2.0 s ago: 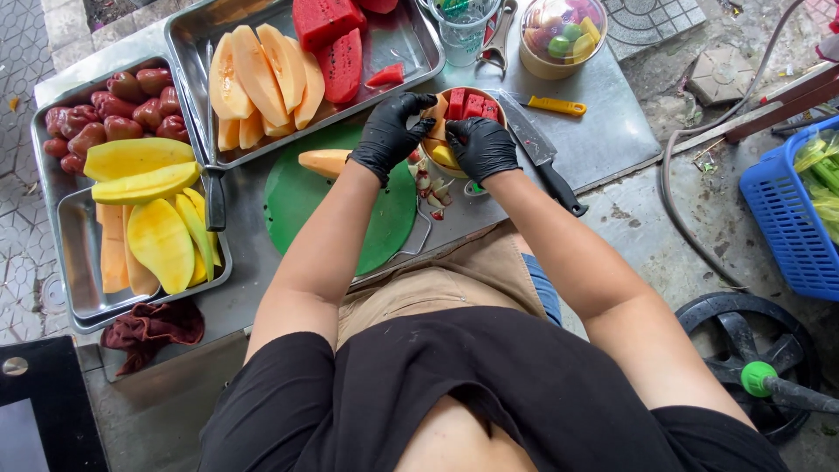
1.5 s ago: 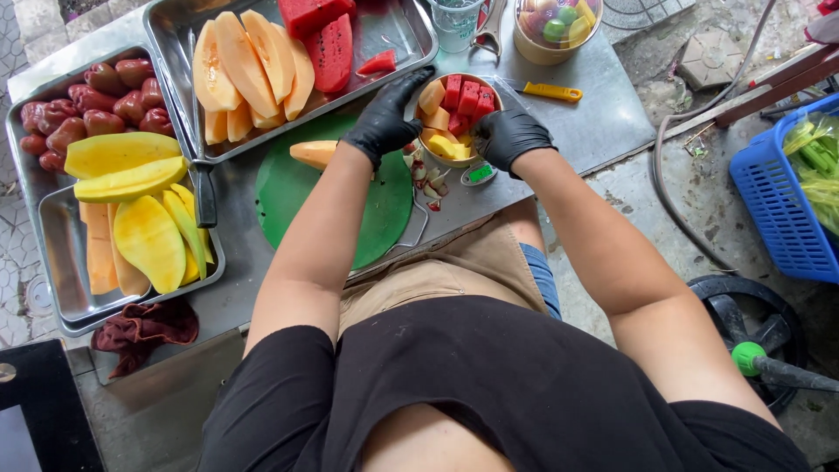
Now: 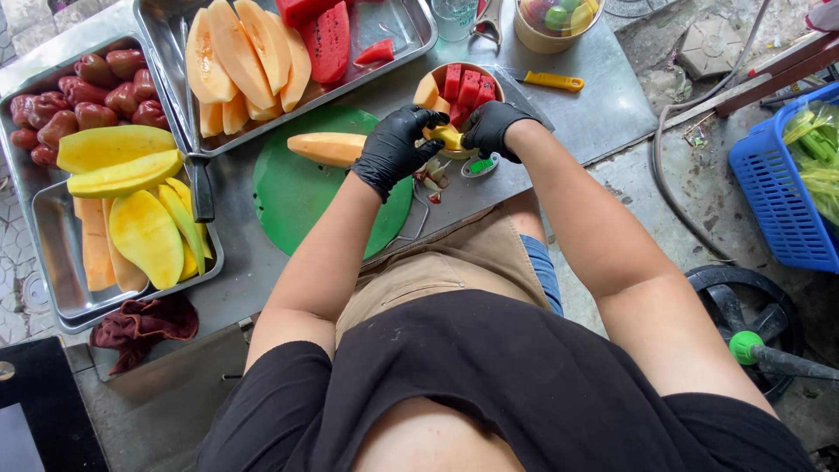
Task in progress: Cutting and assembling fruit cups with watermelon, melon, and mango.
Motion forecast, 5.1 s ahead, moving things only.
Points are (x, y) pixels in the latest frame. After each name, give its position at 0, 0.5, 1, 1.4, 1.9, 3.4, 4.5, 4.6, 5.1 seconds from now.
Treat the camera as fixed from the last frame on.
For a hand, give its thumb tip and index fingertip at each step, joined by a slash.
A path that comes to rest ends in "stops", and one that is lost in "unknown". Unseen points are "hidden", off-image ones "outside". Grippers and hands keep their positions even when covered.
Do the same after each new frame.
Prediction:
small yellow mango chunk: (446, 135) (445, 140) (444, 135) (443, 133) (447, 126) (434, 131) (444, 124) (440, 115) (440, 115)
left hand: (439, 149)/(445, 121) (435, 145)/(444, 126) (435, 149)/(436, 124) (436, 147)/(442, 116) (437, 123)/(431, 113) (423, 141)/(415, 115) (424, 127)/(427, 108) (421, 125)/(422, 106) (344, 147)/(335, 122)
right hand: (469, 144)/(469, 146) (464, 148)/(461, 138) (473, 138)/(458, 128) (467, 137)/(462, 128) (467, 140)/(464, 133) (446, 107)/(436, 100) (455, 123)/(458, 117) (458, 119)/(459, 115) (532, 106)/(544, 101)

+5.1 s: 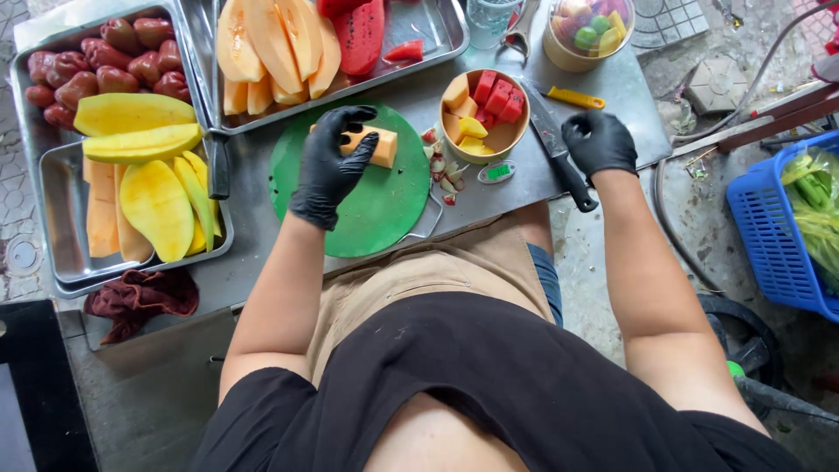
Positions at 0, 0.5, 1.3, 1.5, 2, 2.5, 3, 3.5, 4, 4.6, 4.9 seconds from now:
black-handled kitchen knife: (556, 149) (556, 149) (564, 134) (549, 130) (485, 148) (470, 160) (486, 169) (472, 170) (453, 174) (427, 214) (394, 207)
thin yellow mango strip: hidden hidden hidden hidden hidden hidden hidden (183, 189) (209, 203) (354, 199) (354, 197)
left hand: (375, 139)/(370, 113) (346, 169)/(336, 142) (249, 230)/(235, 212) (184, 226)/(154, 208) (203, 203)/(108, 170) (202, 145)/(189, 128) (222, 167)/(215, 146) (196, 193)/(193, 178) (216, 201)/(209, 192) (361, 199)/(352, 197) (361, 200)/(350, 194)
right hand: (560, 122)/(571, 118) (552, 127)/(558, 111) (577, 180)/(573, 149) (572, 179)/(561, 152) (518, 191)/(501, 154) (510, 205)/(485, 167) (521, 211)/(500, 176) (505, 209)/(484, 178) (491, 215)/(471, 185) (458, 245)/(439, 198) (432, 238)/(405, 195)

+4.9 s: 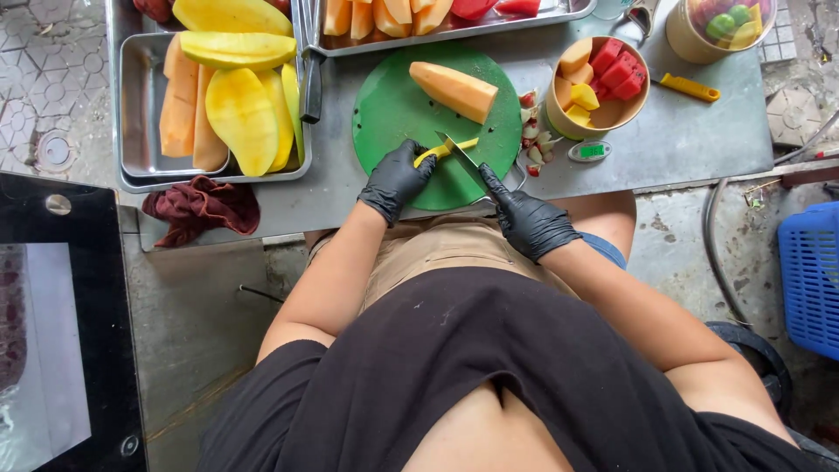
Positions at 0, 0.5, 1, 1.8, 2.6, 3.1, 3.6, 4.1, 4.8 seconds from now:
black-handled kitchen knife: (475, 170) (453, 141) (419, 152) (721, 157) (773, 121) (746, 86) stops
thin yellow mango strip: (443, 149) (434, 146) (425, 145) (494, 129) (624, 106) (624, 106) (624, 106) (593, 73) (575, 82)
left hand: (434, 157)/(421, 149) (429, 163)/(419, 135) (410, 169)/(403, 152) (474, 143)/(475, 124) (585, 117)/(598, 99) (548, 108)/(550, 88) (562, 94)/(546, 58) (535, 70)/(531, 59) (556, 114)/(545, 73)
right hand: (501, 210)/(486, 161) (487, 193)/(466, 142) (461, 192)/(439, 146) (679, 199)/(706, 161) (666, 150)/(674, 130) (575, 133)/(594, 133) (573, 127)/(593, 123) (555, 91)/(565, 87) (570, 121)/(573, 112)

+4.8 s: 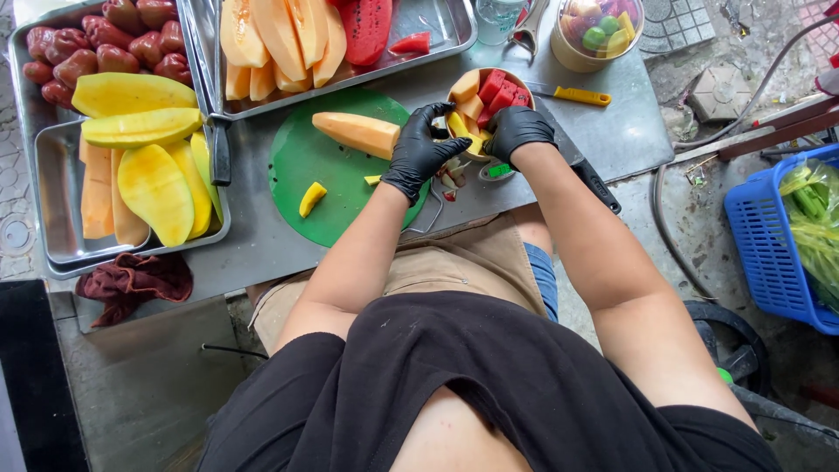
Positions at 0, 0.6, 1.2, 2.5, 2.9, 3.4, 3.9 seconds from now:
orange melon chunk: (464, 87) (464, 87) (464, 87) (465, 92) (458, 97) (460, 104) (460, 104)
left hand: (468, 143)/(452, 106) (467, 144)/(452, 107) (464, 149)/(453, 108) (463, 149)/(446, 101) (465, 144)/(444, 99) (462, 126)/(441, 91) (463, 127)/(444, 94)
right hand: (489, 144)/(491, 134) (485, 146)/(490, 127) (480, 127)/(487, 114) (472, 98)/(461, 79) (463, 87)/(453, 78) (497, 82)/(495, 74) (476, 86)/(488, 64)

